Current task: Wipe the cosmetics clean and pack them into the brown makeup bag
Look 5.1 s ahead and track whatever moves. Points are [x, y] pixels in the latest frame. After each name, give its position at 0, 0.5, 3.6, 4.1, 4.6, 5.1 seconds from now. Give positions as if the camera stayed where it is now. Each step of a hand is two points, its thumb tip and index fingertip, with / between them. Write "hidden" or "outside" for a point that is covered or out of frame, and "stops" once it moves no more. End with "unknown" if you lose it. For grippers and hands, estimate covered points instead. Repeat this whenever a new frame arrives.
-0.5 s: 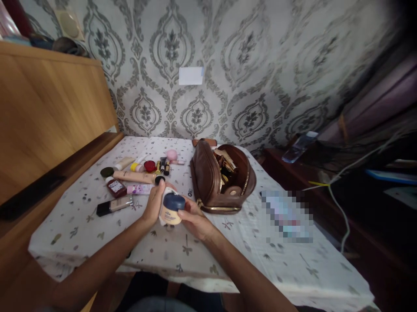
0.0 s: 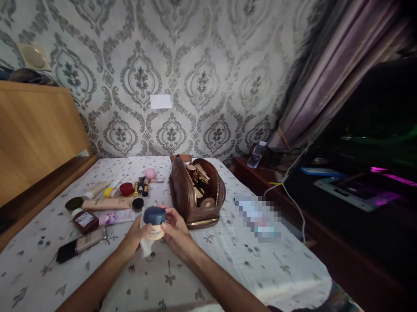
peach cream jar with navy lid: [154, 223] [156, 230] hidden hidden [189, 163] [189, 163]
white wipe: [146, 243] [143, 243] [153, 234] stops
left hand: [153, 221]/[161, 213] [152, 206]/[158, 215] [162, 213]/[165, 221] [160, 211]/[162, 225] [158, 208]/[162, 225] [161, 208]/[166, 229]
right hand: [161, 225]/[163, 215] [144, 250]/[151, 212] [193, 164]/[191, 163] [192, 168]/[188, 165] [192, 164]/[189, 164] [191, 167]/[186, 163]

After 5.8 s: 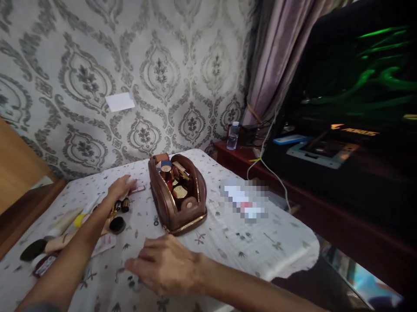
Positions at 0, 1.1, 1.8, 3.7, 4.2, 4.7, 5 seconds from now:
white wipe: hidden [142, 239] [132, 246] [107, 273] [117, 276] [121, 261] [122, 261]
pink jar: [131, 183] hidden [141, 242] [123, 262] [133, 240] [177, 172] [178, 169]
left hand: [135, 179]/[130, 178] [144, 242]/[143, 233] [137, 229]/[143, 223] [122, 233]/[126, 241] [114, 236]/[130, 250] [118, 229]/[136, 232] [120, 227]/[136, 232]
right hand: [137, 270]/[128, 267] [131, 265]/[133, 231] [125, 269]/[131, 234] [122, 281]/[120, 251] [127, 258]/[136, 229] [175, 182]/[179, 160] [181, 175]/[178, 165]

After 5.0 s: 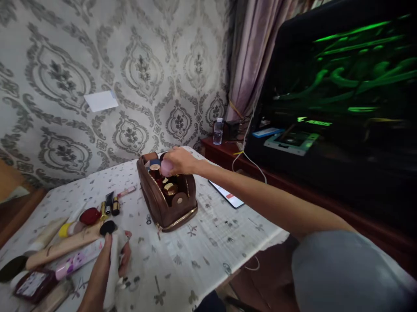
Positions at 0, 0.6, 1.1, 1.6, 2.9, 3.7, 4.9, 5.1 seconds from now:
white wipe: [115, 264] [118, 268] [121, 272] [93, 228] [109, 242] [120, 237] [113, 239] [111, 241]
red jar with gold lid: [90, 217] [90, 217] [90, 217] hidden [133, 234] [126, 226] stops
right hand: [170, 172]/[167, 163] [167, 177]/[159, 168] [145, 169]/[150, 177] [103, 253]/[124, 258] [109, 263]/[121, 232] [126, 224]/[122, 232] [120, 236]/[123, 226] [118, 237]/[122, 229]

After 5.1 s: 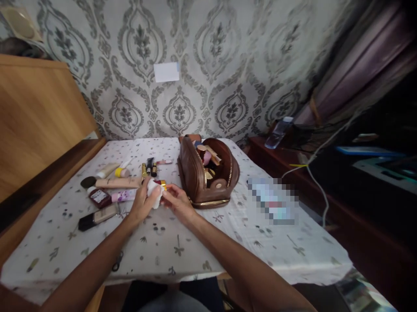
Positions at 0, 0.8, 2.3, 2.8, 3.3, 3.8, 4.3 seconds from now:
left hand: [159, 186]/[157, 187] [153, 179]/[155, 184] [154, 178]/[156, 187] [155, 178]/[156, 187] [154, 176]/[161, 191] [154, 178]/[161, 182] [155, 179]/[162, 184]
right hand: [162, 191]/[162, 188] [156, 201]/[159, 185] [155, 197]/[159, 192] [158, 193]/[159, 190] [163, 187]/[161, 192] [155, 200]/[161, 188] [154, 205]/[157, 191]

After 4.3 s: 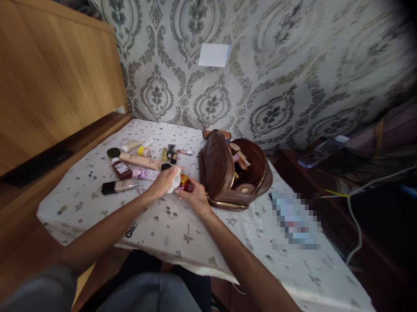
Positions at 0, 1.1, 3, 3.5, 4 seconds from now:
white wipe: [175, 181] [171, 183] [172, 193] [178, 194] [178, 198]
red jar with gold lid: [185, 183] [180, 183] [256, 160] [237, 163] [241, 163]
left hand: [180, 166]/[184, 173] [179, 162]/[183, 177] [187, 180]/[183, 181] [192, 186]/[188, 187] [194, 188]/[188, 188]
right hand: [174, 190]/[178, 177] [171, 194]/[178, 176] [247, 167]/[253, 158] [237, 172]/[235, 163] [251, 156]/[247, 157]

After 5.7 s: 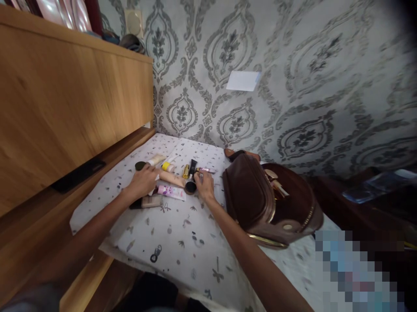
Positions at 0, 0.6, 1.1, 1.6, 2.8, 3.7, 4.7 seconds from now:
white wipe: [154, 180] [151, 162] [150, 159] [134, 180] [163, 196] [175, 192] [180, 192]
small jar with black lid: [191, 186] [200, 189] [197, 192] [200, 197] stops
foundation bottle with black cap: [147, 202] [147, 202] [147, 202] [147, 202] [176, 208] [186, 210] [192, 206]
left hand: [152, 178]/[160, 174] [151, 164]/[155, 163] [147, 162]/[155, 162] [137, 181]/[147, 172] [162, 185]/[169, 179] [181, 175]/[181, 188] [183, 175]/[188, 180]
right hand: [196, 175]/[195, 172] [196, 187]/[193, 183] [191, 190]/[190, 184] [171, 201]/[166, 197] [171, 213]/[175, 207] [190, 205]/[184, 211] [195, 195]/[185, 203]

